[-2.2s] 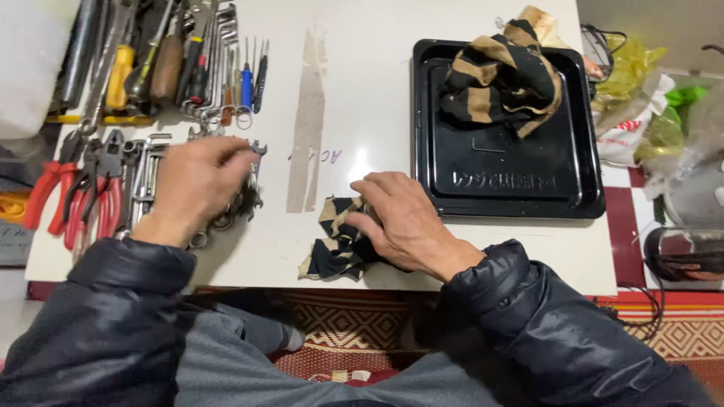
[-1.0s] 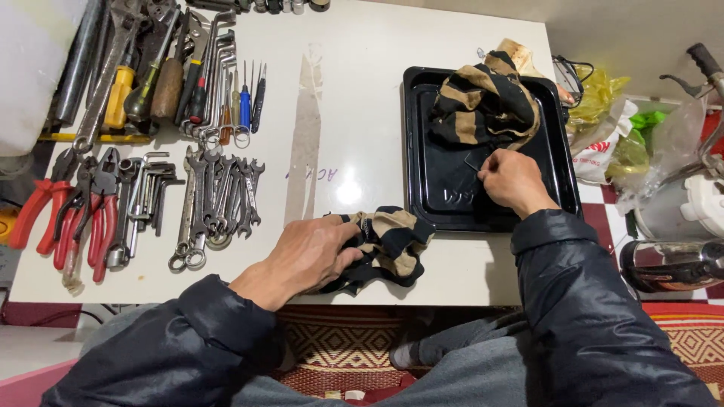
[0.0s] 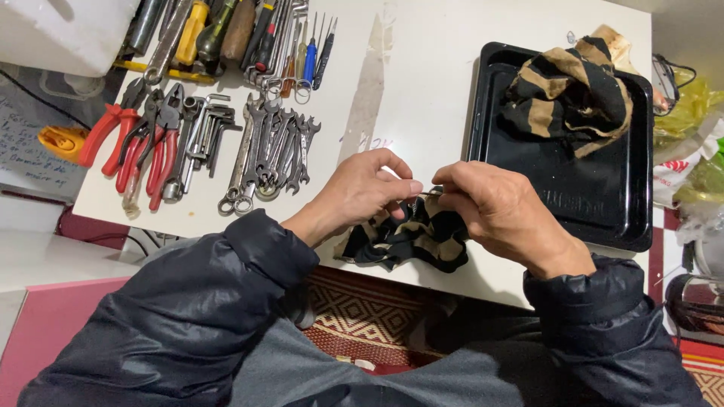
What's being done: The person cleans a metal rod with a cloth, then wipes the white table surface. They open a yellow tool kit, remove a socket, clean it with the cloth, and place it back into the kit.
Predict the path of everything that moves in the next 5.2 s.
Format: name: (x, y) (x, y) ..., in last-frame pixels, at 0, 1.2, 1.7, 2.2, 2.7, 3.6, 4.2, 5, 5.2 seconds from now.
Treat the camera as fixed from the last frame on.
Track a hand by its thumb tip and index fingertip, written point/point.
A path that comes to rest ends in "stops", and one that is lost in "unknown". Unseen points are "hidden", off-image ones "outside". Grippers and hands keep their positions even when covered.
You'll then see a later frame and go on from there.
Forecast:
small black and tan striped cloth: (409, 235) (411, 193) (420, 201) (428, 197) (433, 190) (435, 190) (435, 192) (434, 194) (437, 187)
left hand: (416, 188)/(410, 179) (415, 165)/(417, 170) (423, 175)/(425, 177) (421, 176)/(423, 186) (430, 176)/(429, 185) (414, 171)/(403, 181) (416, 170)/(406, 185) (421, 167)/(410, 184) (420, 179)/(419, 182)
right hand: (439, 195)/(435, 187) (463, 159)/(465, 151) (436, 166)/(462, 156) (461, 156)/(471, 141) (469, 144)/(481, 131) (460, 147)/(474, 132) (458, 152)/(476, 134) (450, 154)/(468, 134) (473, 142)/(486, 127)

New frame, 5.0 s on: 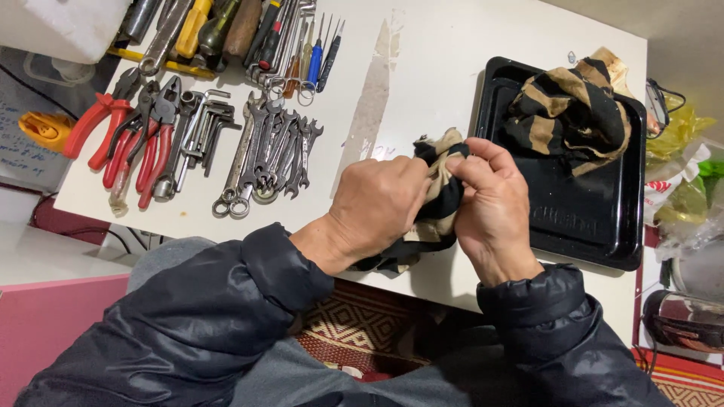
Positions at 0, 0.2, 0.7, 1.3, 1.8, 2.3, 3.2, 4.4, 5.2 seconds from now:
left hand: (425, 173)/(412, 189) (421, 185)/(420, 188) (427, 180)/(425, 188) (421, 196)/(420, 198) (416, 195)/(416, 204) (406, 169)/(404, 171) (427, 178)/(427, 178) (418, 169)/(405, 185) (424, 189)/(425, 192)
right hand: (451, 161)/(470, 143) (475, 151)/(487, 137) (462, 158)/(475, 135) (455, 172)/(470, 144) (454, 167)/(473, 136) (481, 160)/(487, 142) (462, 158)/(480, 140) (446, 172)/(459, 155) (451, 171)/(464, 148)

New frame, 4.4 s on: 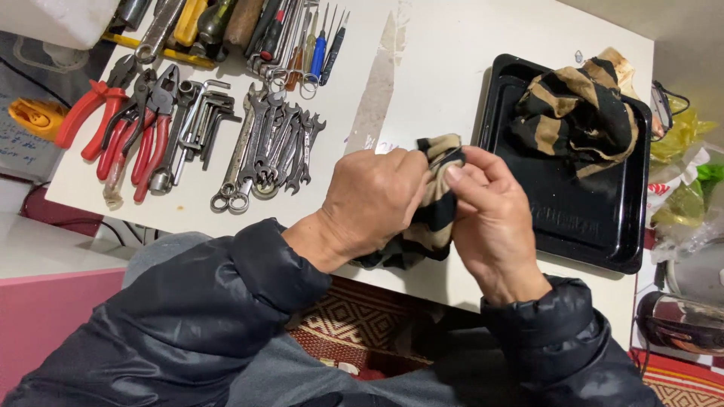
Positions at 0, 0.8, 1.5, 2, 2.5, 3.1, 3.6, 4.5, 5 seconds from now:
small black L-shaped hex key: hidden hidden (442, 176) (452, 175) (442, 174) (431, 173) (453, 179) (451, 180) (447, 193)
left hand: (425, 166)/(411, 182) (430, 186)/(431, 190) (432, 186)/(425, 197) (444, 192)/(444, 178) (424, 180)/(425, 199) (416, 165)/(422, 179) (440, 181)/(445, 163) (441, 186)/(451, 189) (432, 198)/(443, 193)
right hand: (452, 170)/(465, 153) (458, 169)/(471, 145) (468, 173)/(486, 141) (464, 173)/(475, 161) (446, 184)/(452, 174) (453, 188)/(461, 169) (450, 183)/(452, 168) (469, 181)/(480, 169) (467, 177)/(480, 163)

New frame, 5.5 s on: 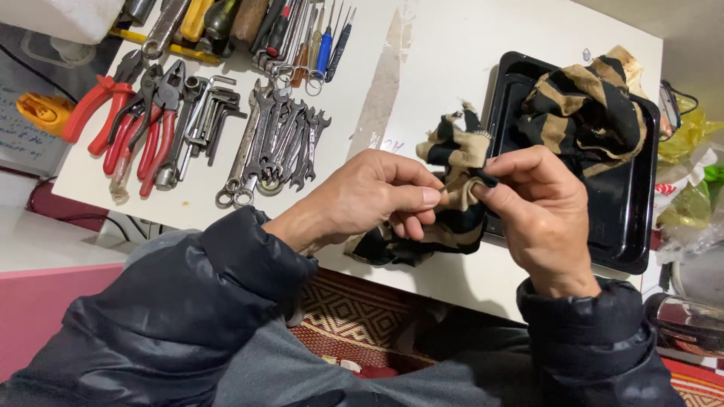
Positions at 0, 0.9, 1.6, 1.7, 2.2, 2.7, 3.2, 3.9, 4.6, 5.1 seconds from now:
small black L-shaped hex key: (451, 190) (449, 185) (444, 143) (459, 160) (465, 175) (457, 173) (464, 164) stops
small black and tan striped cloth: (447, 194) (439, 205) (438, 197) (430, 198) (438, 200) (439, 202) (440, 203) (440, 206) (443, 205) (435, 209)
left hand: (438, 196)/(446, 197) (435, 194)/(442, 198) (423, 164)/(427, 167) (436, 174)/(437, 181) (445, 187)/(444, 201) (441, 189)/(442, 200) (447, 183)/(449, 198) (443, 184)/(449, 198) (446, 175)/(452, 184) (445, 184)/(448, 188)
right hand: (475, 182)/(493, 170) (464, 180)/(474, 167) (475, 170)/(491, 155) (457, 175)/(475, 158) (465, 172)/(490, 151) (462, 171)/(475, 152) (462, 166)/(465, 165) (466, 168)/(466, 161) (473, 166)/(475, 166) (454, 173)/(459, 170)

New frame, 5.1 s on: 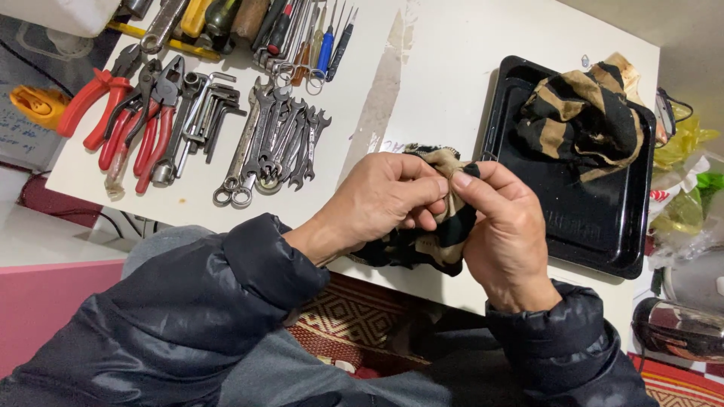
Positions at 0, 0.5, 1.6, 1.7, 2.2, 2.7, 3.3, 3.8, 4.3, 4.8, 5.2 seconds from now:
small black L-shaped hex key: (466, 171) (471, 167) (464, 167) (467, 172) (462, 155) (457, 179) (436, 182) (232, 93) (222, 106) (225, 121) (228, 121)
small black and tan striped cloth: (436, 213) (434, 212) (437, 214) (447, 207) (433, 213) (440, 209) (433, 214) (411, 222) (411, 224) (407, 219) (414, 218)
left hand: (447, 188)/(449, 193) (451, 189)/(449, 197) (449, 179)/(447, 179) (450, 178)/(451, 180) (436, 179)/(445, 184) (442, 200)/(447, 194) (426, 187)/(438, 187) (218, 105)/(231, 114) (207, 114)/(220, 124) (212, 119)/(212, 118) (249, 97)/(224, 92)
right hand: (456, 178)/(460, 174) (460, 175)/(468, 176) (456, 170)/(465, 167) (479, 163)/(484, 161) (466, 170)/(466, 170) (476, 172)/(485, 158) (465, 181)/(477, 167) (441, 200)/(439, 192) (440, 204)/(438, 193) (441, 193)/(438, 177) (446, 178)/(450, 153)

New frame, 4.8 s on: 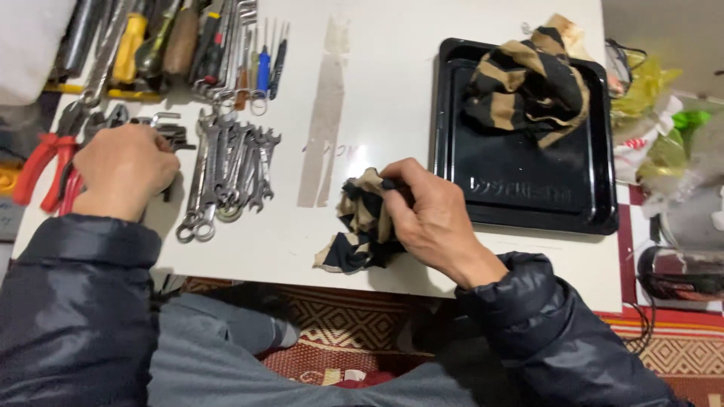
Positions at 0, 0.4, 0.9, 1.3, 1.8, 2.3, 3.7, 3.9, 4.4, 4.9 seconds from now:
small black and tan striped cloth: (364, 223) (366, 222) (381, 225) stops
larger black and tan striped cloth: (527, 86) (527, 86) (523, 83) (525, 94) (596, 123) (495, 110) (560, 96) (560, 109) (556, 115) (556, 115)
black baking tray: (525, 137) (525, 137) (525, 137) (525, 137) (525, 137) (525, 137) (525, 137) (525, 137) (507, 148) (517, 144)
left hand: (161, 162)/(164, 160) (193, 133)/(168, 133) (298, 149)/(281, 152) (329, 180)/(317, 171) (347, 200)/(323, 195) (345, 203)/(321, 204) (344, 213)/(318, 206) (344, 218)/(319, 213) (347, 225)/(328, 207) (358, 216)/(334, 195)
right hand: (388, 192)/(383, 177) (384, 177)/(391, 150) (509, 105)/(581, 58) (569, 111)/(579, 98) (669, 102)/(675, 101) (459, 145)/(472, 105) (548, 114)/(573, 84) (562, 133)/(606, 99) (593, 211)/(610, 222) (566, 209)/(565, 222)

